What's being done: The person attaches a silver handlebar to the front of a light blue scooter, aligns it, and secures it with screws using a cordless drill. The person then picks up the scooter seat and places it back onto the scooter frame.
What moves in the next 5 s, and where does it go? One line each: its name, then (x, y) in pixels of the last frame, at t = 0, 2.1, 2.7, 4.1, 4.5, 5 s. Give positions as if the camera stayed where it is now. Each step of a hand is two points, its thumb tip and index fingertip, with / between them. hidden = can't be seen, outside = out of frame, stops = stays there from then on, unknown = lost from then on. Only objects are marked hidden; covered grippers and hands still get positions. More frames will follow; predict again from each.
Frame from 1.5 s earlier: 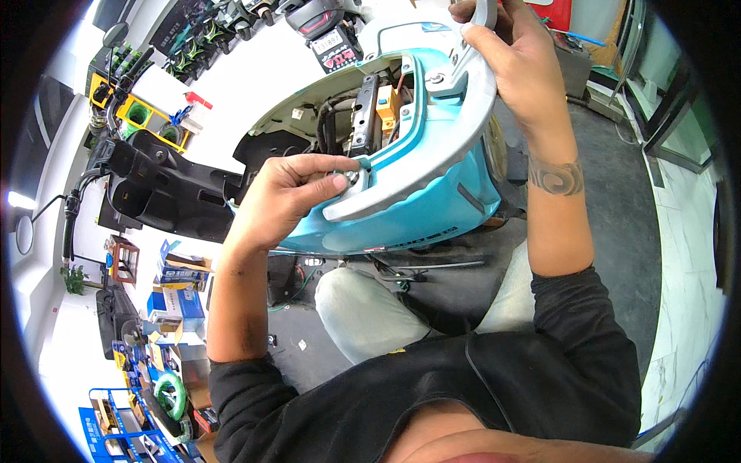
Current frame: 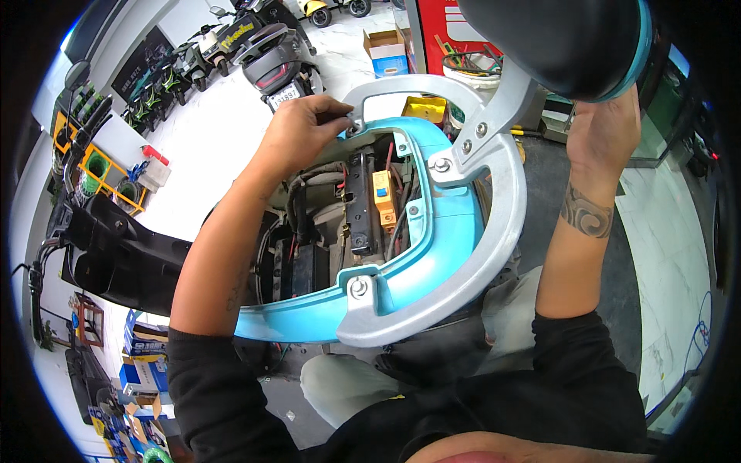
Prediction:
silver scooter grab rail with backrest: (507, 185) (478, 188) (477, 186) (473, 189) (472, 185) (470, 181)
small silver screw: (351, 120) (337, 121) (345, 125) (331, 119) (343, 126) (340, 125)
left hand: (348, 127)/(347, 114) (344, 124)/(329, 126) (343, 131)/(347, 123) (339, 112)/(322, 123) (351, 119)/(342, 115) (342, 118)/(328, 117)
right hand: (617, 68)/(607, 46) (504, 49)/(471, 75) (506, 49)/(471, 77) (501, 45)/(463, 80) (503, 43)/(466, 72) (500, 43)/(460, 72)

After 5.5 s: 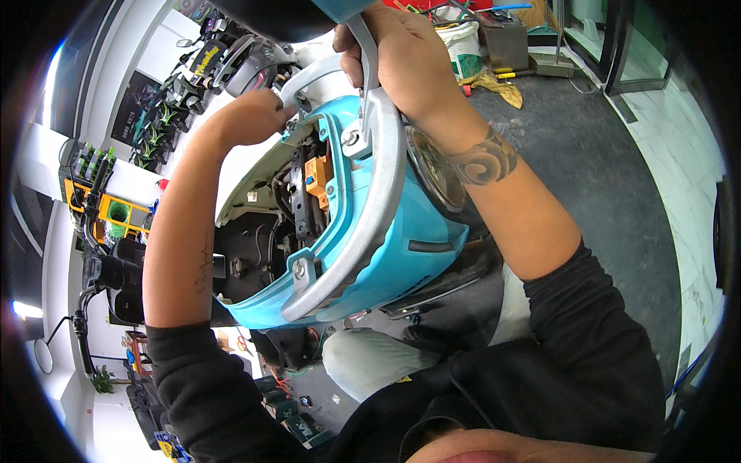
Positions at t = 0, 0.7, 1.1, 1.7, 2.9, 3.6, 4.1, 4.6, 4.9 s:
silver scooter grab rail with backrest: (388, 145) (391, 138) (391, 136) (390, 136) (382, 138) (307, 295) stops
left hand: (292, 112)/(270, 124) (294, 116)/(288, 106) (287, 122)/(278, 130) (292, 114)/(286, 110) (272, 119)/(277, 116) unknown
right hand: outside/(339, 48) outside/(351, 37) outside/(353, 42) outside/(351, 38) (361, 0)/(334, 47) (415, 40)/(418, 25) (558, 105)/(565, 115) (541, 125)/(549, 128) (553, 131)/(563, 135)

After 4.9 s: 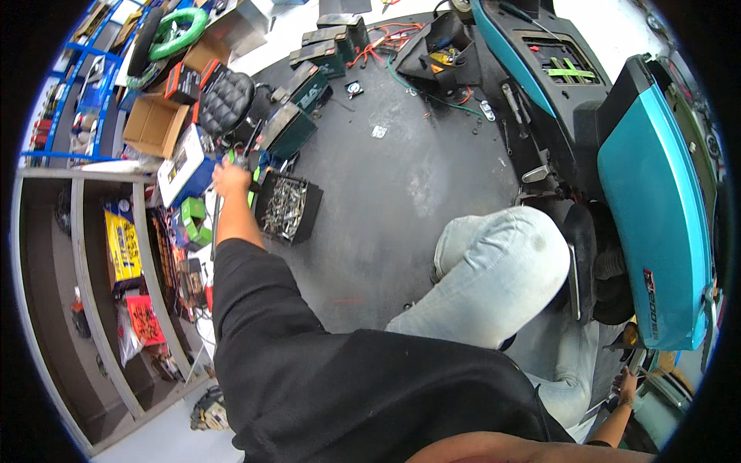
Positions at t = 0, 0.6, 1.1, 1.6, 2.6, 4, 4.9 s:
cordless drill: (241, 160) (266, 170) (290, 152) (409, 178) (393, 161) (396, 172) (396, 172)
left hand: (248, 172)/(228, 158) (266, 176)/(249, 162) (290, 154)/(279, 127) (419, 185)/(415, 160) (431, 154)/(415, 132) (325, 79)/(323, 63) (235, 87)/(231, 84)
right hand: (627, 365)/(621, 372) (607, 391)/(601, 399) (626, 382)/(622, 385) (614, 394)/(608, 399) (626, 387)/(622, 393) (605, 385)/(591, 383) (408, 182)/(393, 164)

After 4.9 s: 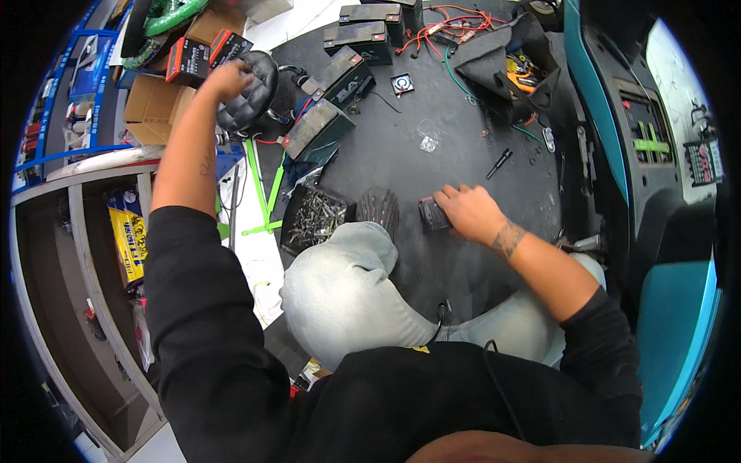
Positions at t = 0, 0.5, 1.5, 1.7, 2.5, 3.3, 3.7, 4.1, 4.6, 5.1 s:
cordless drill: (434, 213) (434, 213) (434, 213) (434, 213) (434, 213) (434, 213) (450, 215) (468, 209) (539, 245) (509, 249)
long metal socket bit: hidden hidden outside outside outside (545, 72) (578, 180) (545, 244) (586, 269) (630, 295)
left hand: (250, 77)/(245, 70) (253, 61)/(242, 59) outside (310, 1)/outside outside (544, 104)/(544, 105) (451, 237)/(461, 196) (463, 227)/(478, 188) (537, 280)/(566, 229) (497, 277)/(542, 252)
right hand: (456, 227)/(444, 204) (452, 247)/(450, 213) (336, 35)/(344, 17) (334, 37)/(344, 20) (333, 34)/(344, 19) (569, 46)/(544, 70) (552, 181)/(561, 191) (528, 237)/(537, 230) (570, 252)/(578, 246) (520, 285)/(531, 280)

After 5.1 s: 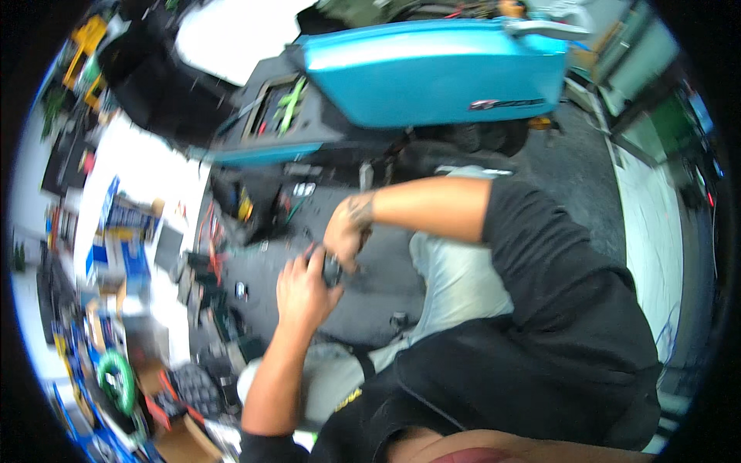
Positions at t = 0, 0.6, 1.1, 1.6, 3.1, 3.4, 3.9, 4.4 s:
cordless drill: (330, 267) (342, 237) (424, 146) hidden hidden outside outside outside
long metal socket bit: (295, 198) (287, 145) (370, 47) hidden outside outside stops
left hand: (334, 287)/(318, 249) (310, 220)/(274, 183) (434, 93)/(351, 28) unknown
right hand: (355, 265)/(357, 252) (339, 242)/(301, 169) (396, 206)/(404, 105) (604, 2)/(603, 0) outside outside outside outside

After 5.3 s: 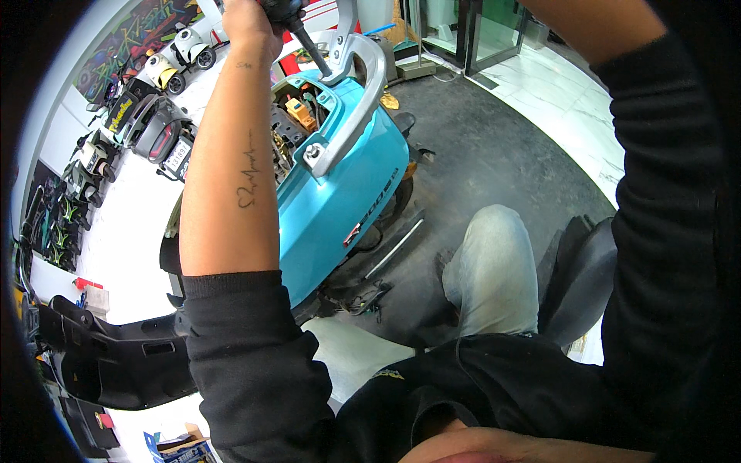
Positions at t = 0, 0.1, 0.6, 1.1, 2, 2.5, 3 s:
cordless drill: (285, 12) (282, 10) (281, 1) (250, 41) (239, 75) (243, 88) (253, 85)
long metal socket bit: (314, 54) (313, 53) (312, 53) (284, 119) (280, 136) (278, 143) (285, 140)
left hand: outside outside outside (182, 6)/outside (177, 22)/outside unknown
right hand: outside outside outside outside outside (297, 22)/outside (291, 36)/outside

